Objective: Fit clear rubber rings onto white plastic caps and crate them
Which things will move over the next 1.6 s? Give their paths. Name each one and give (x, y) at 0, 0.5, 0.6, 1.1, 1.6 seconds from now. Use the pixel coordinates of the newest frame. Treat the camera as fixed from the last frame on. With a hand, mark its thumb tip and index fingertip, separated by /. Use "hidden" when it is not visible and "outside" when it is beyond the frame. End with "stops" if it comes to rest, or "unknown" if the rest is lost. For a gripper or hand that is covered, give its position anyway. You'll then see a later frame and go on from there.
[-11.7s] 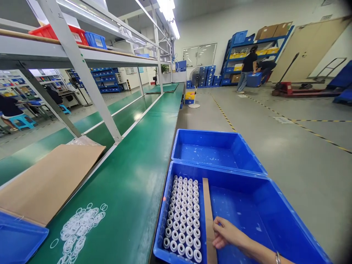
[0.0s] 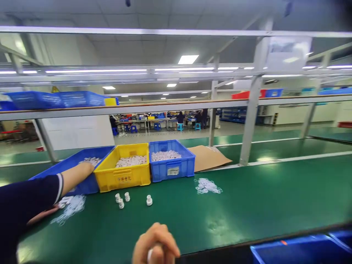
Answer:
white plastic cap: hidden (155, 238) (151, 238) (113, 227) (115, 216)
white plastic cap: hidden (153, 224) (149, 224) (130, 190) (124, 194)

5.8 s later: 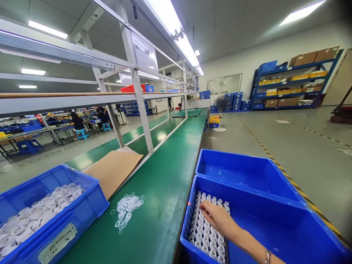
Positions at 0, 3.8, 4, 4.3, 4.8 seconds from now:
right hand: (205, 214)/(202, 215) (137, 239)/(136, 242) (136, 242)/(136, 241) (135, 242)/(135, 242) (132, 241)/(136, 241)

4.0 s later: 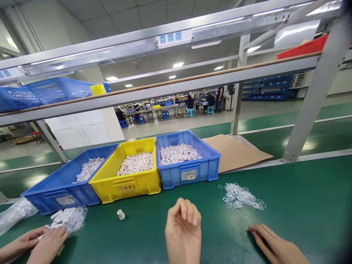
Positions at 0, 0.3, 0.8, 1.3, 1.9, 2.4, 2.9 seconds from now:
left hand: (161, 216)/(165, 219) (188, 199)/(197, 195) (190, 203)/(192, 225) (196, 209)/(199, 231) (204, 218)/(208, 242) (219, 231)/(226, 258) (241, 246)/outside
right hand: (255, 236)/(251, 234) (256, 235)/(251, 234) (255, 231)/(255, 235) (275, 204)/(284, 227) (285, 212)/(296, 244) (276, 227)/(274, 235) (272, 243)/(271, 245)

